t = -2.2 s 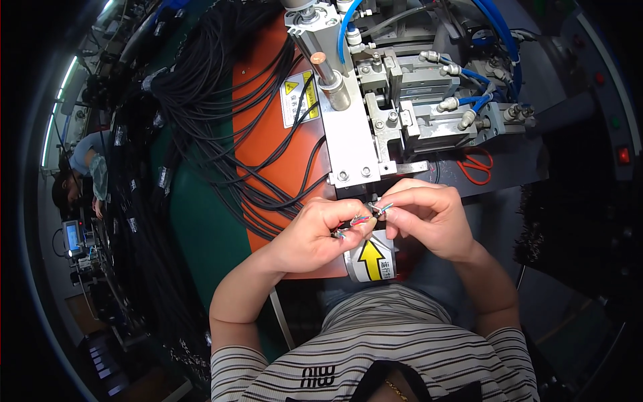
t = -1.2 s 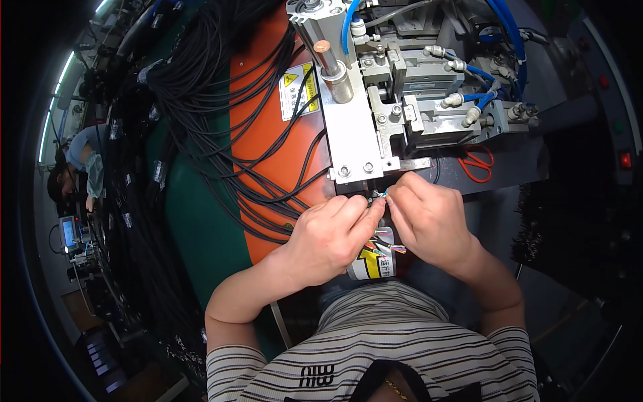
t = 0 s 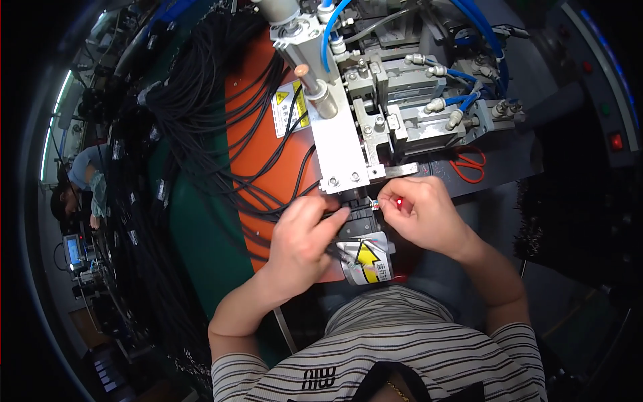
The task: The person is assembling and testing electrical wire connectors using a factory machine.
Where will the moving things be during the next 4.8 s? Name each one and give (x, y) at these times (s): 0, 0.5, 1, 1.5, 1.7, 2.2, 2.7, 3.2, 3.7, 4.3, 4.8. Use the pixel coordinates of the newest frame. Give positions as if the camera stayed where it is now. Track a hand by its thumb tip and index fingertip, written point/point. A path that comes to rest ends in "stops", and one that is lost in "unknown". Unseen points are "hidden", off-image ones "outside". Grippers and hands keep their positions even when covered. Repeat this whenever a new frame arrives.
black cable with colored wire ends: hidden (341, 237) (367, 214) (373, 217) (363, 215) (371, 215) (367, 209) (369, 206) (353, 206) hidden hidden
black cable with colored wire ends: hidden hidden hidden hidden hidden hidden hidden hidden hidden (358, 224) (373, 216)
bunch of black cables with stripped ends: (271, 223) (273, 227) (282, 223) (289, 222) (286, 221) (289, 219) (284, 232) (287, 231) (263, 225) (272, 237) (284, 222)
left hand: (332, 237)/(350, 212) (342, 241)/(341, 221) (349, 236)/(356, 214) (363, 234)/(365, 217) (366, 228)/(359, 223) (367, 236)/(363, 229) (344, 243)/(361, 208) (355, 238)/(373, 210) (319, 233)/(332, 212) (347, 238)/(348, 222) (360, 230)/(365, 211)
right hand: (385, 202)/(387, 199) (357, 245)/(347, 221) (382, 211)/(370, 211) (376, 216)/(373, 209) (376, 229)/(368, 201) (383, 215)/(367, 209) (387, 212)/(390, 211) (388, 209)/(390, 208) (384, 203)/(385, 202) (372, 231)/(362, 223) (387, 208)/(373, 208)

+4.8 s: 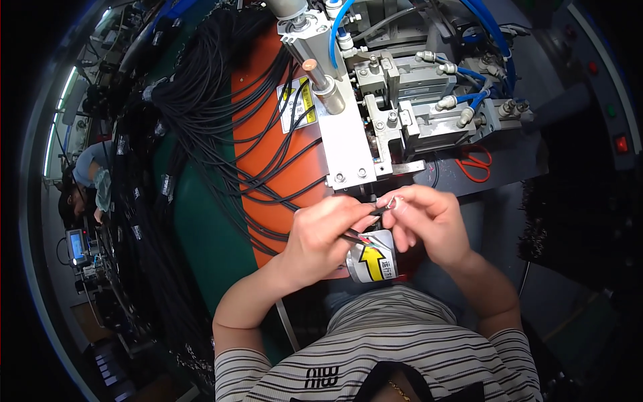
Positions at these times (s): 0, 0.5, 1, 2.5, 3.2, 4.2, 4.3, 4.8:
black cable with colored wire ends: (378, 211) (378, 207) (370, 214) (373, 203) (372, 203) (373, 200) (373, 199) (360, 203)
bunch of black cables with stripped ends: (287, 216) (291, 216) (289, 219) (286, 228) (286, 229) (288, 226) (287, 226) (265, 231)
left hand: (364, 225)/(370, 205) (364, 234)/(376, 207) (368, 221)/(363, 219) (346, 242)/(364, 205) (342, 237)/(367, 204) (360, 234)/(376, 203) (358, 234)/(376, 203) (324, 228)/(340, 208)
right hand: (393, 203)/(378, 203) (389, 211)/(387, 201) (385, 227)/(376, 198) (390, 208)/(395, 207) (390, 205)/(393, 206) (392, 206)/(396, 203) (393, 203)/(395, 200) (391, 197)/(393, 193)

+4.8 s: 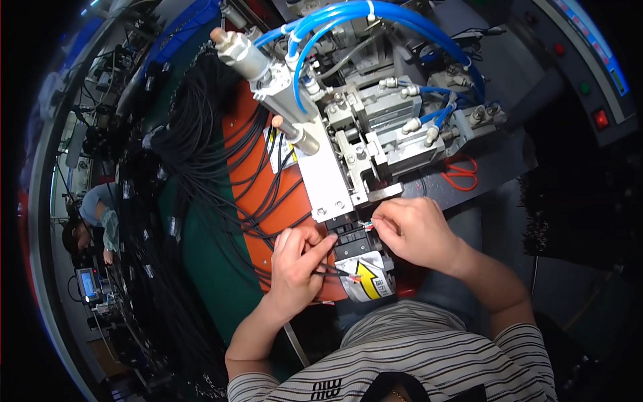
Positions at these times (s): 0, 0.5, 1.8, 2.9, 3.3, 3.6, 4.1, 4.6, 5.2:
black cable with colored wire ends: hidden (346, 247) (360, 239) (362, 235) (364, 238) (364, 227) stops
bunch of black cables with stripped ends: (267, 263) (271, 271) (286, 266) (287, 265) (288, 265) stops
left hand: (322, 256)/(332, 236) (338, 259)/(337, 249) (360, 244)/(357, 239) (363, 246)/(361, 238) (364, 256)/(359, 249) (357, 250)/(359, 232) (342, 258)/(355, 229) (347, 261)/(360, 230) (346, 260)/(362, 231)
right hand: (379, 221)/(381, 216) (364, 254)/(354, 243) (376, 239)/(364, 219) (375, 232)/(361, 231) (376, 235)/(367, 232) (379, 231)/(382, 228) stops

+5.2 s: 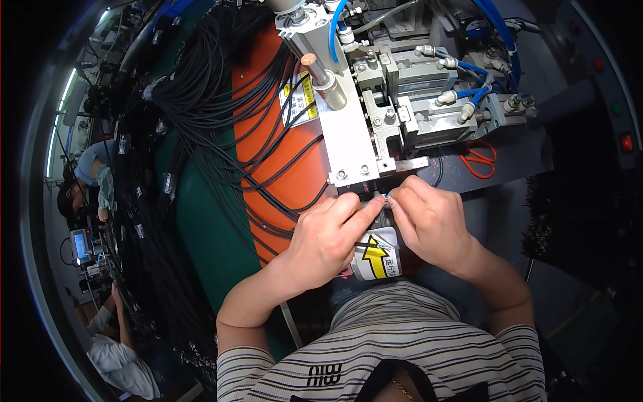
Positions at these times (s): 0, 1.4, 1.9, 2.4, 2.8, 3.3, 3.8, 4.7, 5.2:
black cable with colored wire ends: (378, 199) (380, 193) (378, 200) (378, 198) (378, 197) (349, 199) hidden hidden hidden
bunch of black cables with stripped ends: (285, 235) (285, 231) (285, 232) (284, 233) (285, 233) (263, 246) (284, 251) (270, 247) (254, 251)
bunch of black cables with metal connectors: hidden hidden hidden hidden hidden hidden (256, 48) (288, 30) (181, 41)
left hand: (354, 233)/(377, 202) (362, 234)/(383, 195) (361, 230)/(379, 203) (361, 231)/(381, 203) (364, 231)/(382, 199) (329, 222)/(337, 207) (318, 254)/(333, 216) outside outside
right hand: (395, 202)/(396, 199) (401, 192)/(399, 182) (400, 203)/(397, 195) (396, 203)/(397, 195) (394, 202)/(397, 194) (374, 232)/(376, 202) (330, 251)/(324, 240) (332, 255)/(322, 247) (332, 252)/(321, 249)

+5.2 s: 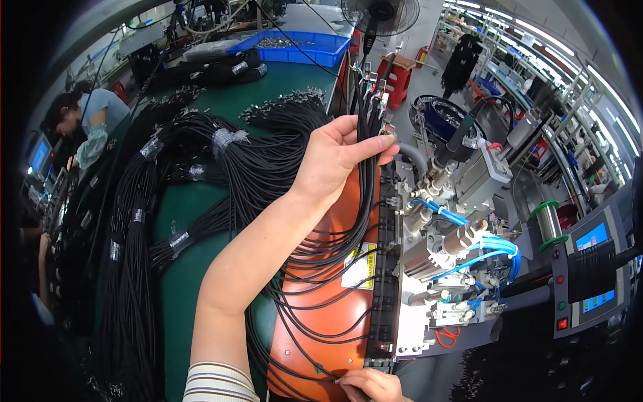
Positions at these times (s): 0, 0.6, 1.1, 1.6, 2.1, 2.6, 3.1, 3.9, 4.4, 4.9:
bunch of black cables with stripped ends: (286, 372) (278, 375) (270, 379) stops
bunch of black cables with metal connectors: (366, 191) (365, 200) (354, 226) (374, 235) (380, 235) (379, 235) (387, 230) (364, 218) stops
left hand: (386, 139)/(385, 126) (391, 155)/(393, 141) (388, 182)/(393, 161) (397, 242)/(406, 209) (399, 255)/(409, 219) (402, 252)/(411, 224) (406, 258)/(412, 234) (387, 237)/(396, 217) (388, 230)/(392, 207) (392, 234)/(395, 215)
right hand: (346, 385)/(347, 383) outside/(351, 391) (410, 304)/(431, 257) (473, 142)/(443, 123) (485, 157)/(449, 135) (452, 170)/(429, 133) (432, 166)/(414, 155) (440, 158)/(407, 155) (403, 185)/(399, 162) (418, 170)/(397, 175)

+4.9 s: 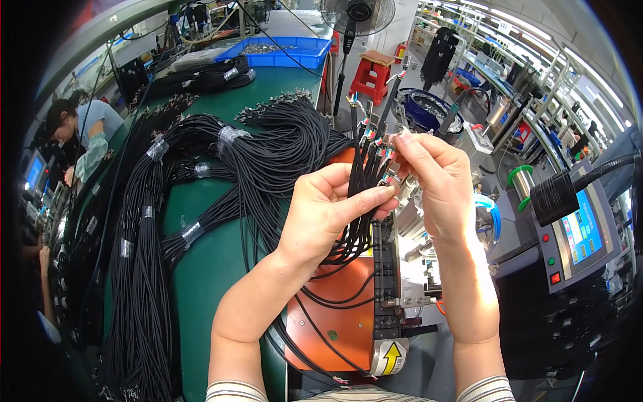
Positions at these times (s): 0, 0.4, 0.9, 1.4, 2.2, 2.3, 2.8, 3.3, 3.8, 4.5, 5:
bunch of black cables with stripped ends: (291, 349) (291, 349) (291, 349) (291, 349) (291, 349) (291, 349) (260, 297) (368, 318) (351, 312) stops
bunch of black cables with metal connectors: (361, 186) (356, 183) (355, 184) (362, 186) (321, 166) (314, 169) stops
left hand: (384, 188)/(385, 175) (381, 187)/(380, 170) (379, 185)/(381, 162) (388, 182)/(391, 172) (330, 172)/(317, 149) (285, 234)/(260, 198) (247, 280)/(241, 258) (348, 344)/(367, 332) (378, 330)/(381, 320) (395, 332)/(395, 328) (388, 339)/(389, 333)
right hand: (398, 137)/(383, 144) (398, 145)/(382, 146) (395, 159)/(389, 148) (410, 173)/(411, 152) (326, 370)/(323, 336) (313, 380)/(311, 346) (289, 384)/(292, 348) (359, 352)/(342, 368) (401, 319)/(394, 310) (401, 332)/(402, 319) (408, 326)/(400, 323)

